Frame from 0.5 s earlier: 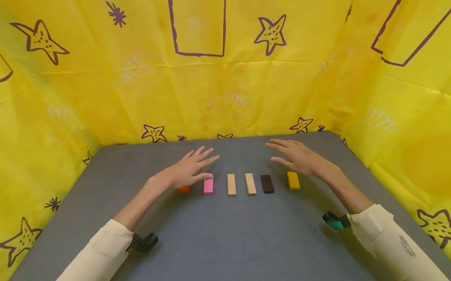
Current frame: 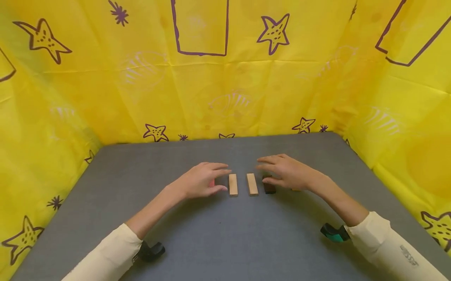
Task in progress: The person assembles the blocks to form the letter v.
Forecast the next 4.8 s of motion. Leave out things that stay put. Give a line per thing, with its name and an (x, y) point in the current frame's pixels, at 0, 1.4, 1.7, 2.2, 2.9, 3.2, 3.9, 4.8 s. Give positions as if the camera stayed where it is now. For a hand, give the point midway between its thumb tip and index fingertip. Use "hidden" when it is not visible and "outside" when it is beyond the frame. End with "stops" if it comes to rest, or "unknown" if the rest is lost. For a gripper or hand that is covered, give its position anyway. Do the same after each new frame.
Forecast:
left hand: (226, 182) (234, 194) (234, 193) (235, 193) (234, 202) (234, 203) unknown
right hand: (258, 176) (249, 192) (247, 192) (247, 192) (248, 189) (250, 185) (262, 179) (263, 186)

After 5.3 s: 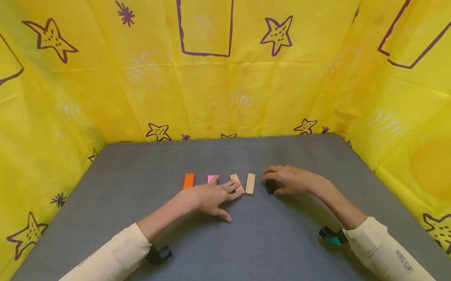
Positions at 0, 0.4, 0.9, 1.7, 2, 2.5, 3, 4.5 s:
dark brown block: (271, 186) (271, 186) (271, 187) (269, 176) (266, 169) (259, 164) (254, 164) (253, 168)
right hand: (267, 189) (267, 190) (267, 190) (264, 180) (261, 172) (254, 167) (249, 167) (250, 171)

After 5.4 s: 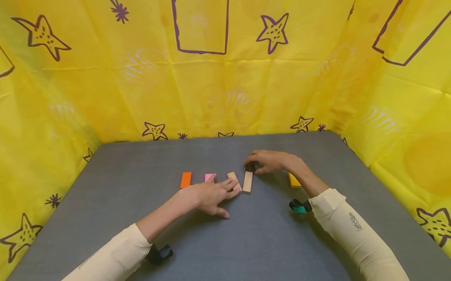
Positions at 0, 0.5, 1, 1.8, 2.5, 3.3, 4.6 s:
right hand: (248, 171) (248, 171) (252, 167) (276, 172) (290, 181) stops

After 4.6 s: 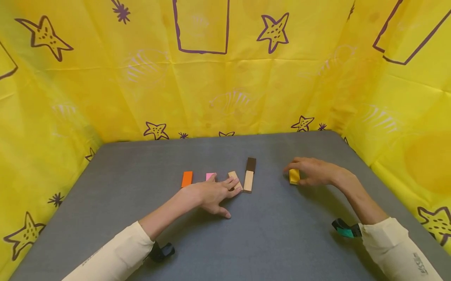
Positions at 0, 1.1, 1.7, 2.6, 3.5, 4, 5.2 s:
yellow block: (294, 176) (269, 157) (256, 149) (252, 154) stops
right hand: (290, 180) (267, 159) (252, 152) (251, 154) (251, 155) (250, 156) (257, 166)

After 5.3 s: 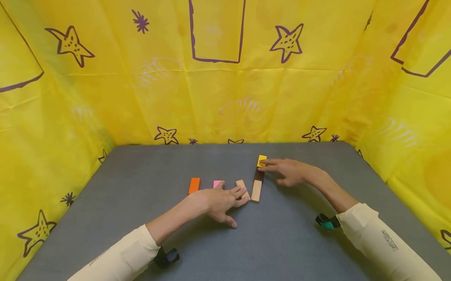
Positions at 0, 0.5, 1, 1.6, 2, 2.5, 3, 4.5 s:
pink block: (218, 183) (218, 183) (218, 183) (218, 183) (218, 183) (217, 191) (219, 191) (236, 173)

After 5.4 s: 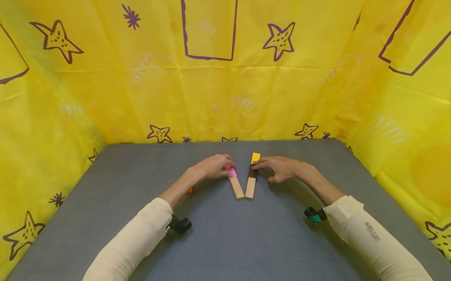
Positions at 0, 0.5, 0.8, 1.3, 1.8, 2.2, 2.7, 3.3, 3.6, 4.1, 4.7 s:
orange block: (190, 190) (190, 190) (190, 190) (190, 190) (190, 190) (190, 190) (190, 190) (188, 184) (187, 184) (188, 178) (206, 167)
left hand: (231, 173) (231, 173) (231, 173) (231, 173) (232, 171) (220, 172) (193, 181) (189, 189) (188, 189) (189, 181) (206, 169)

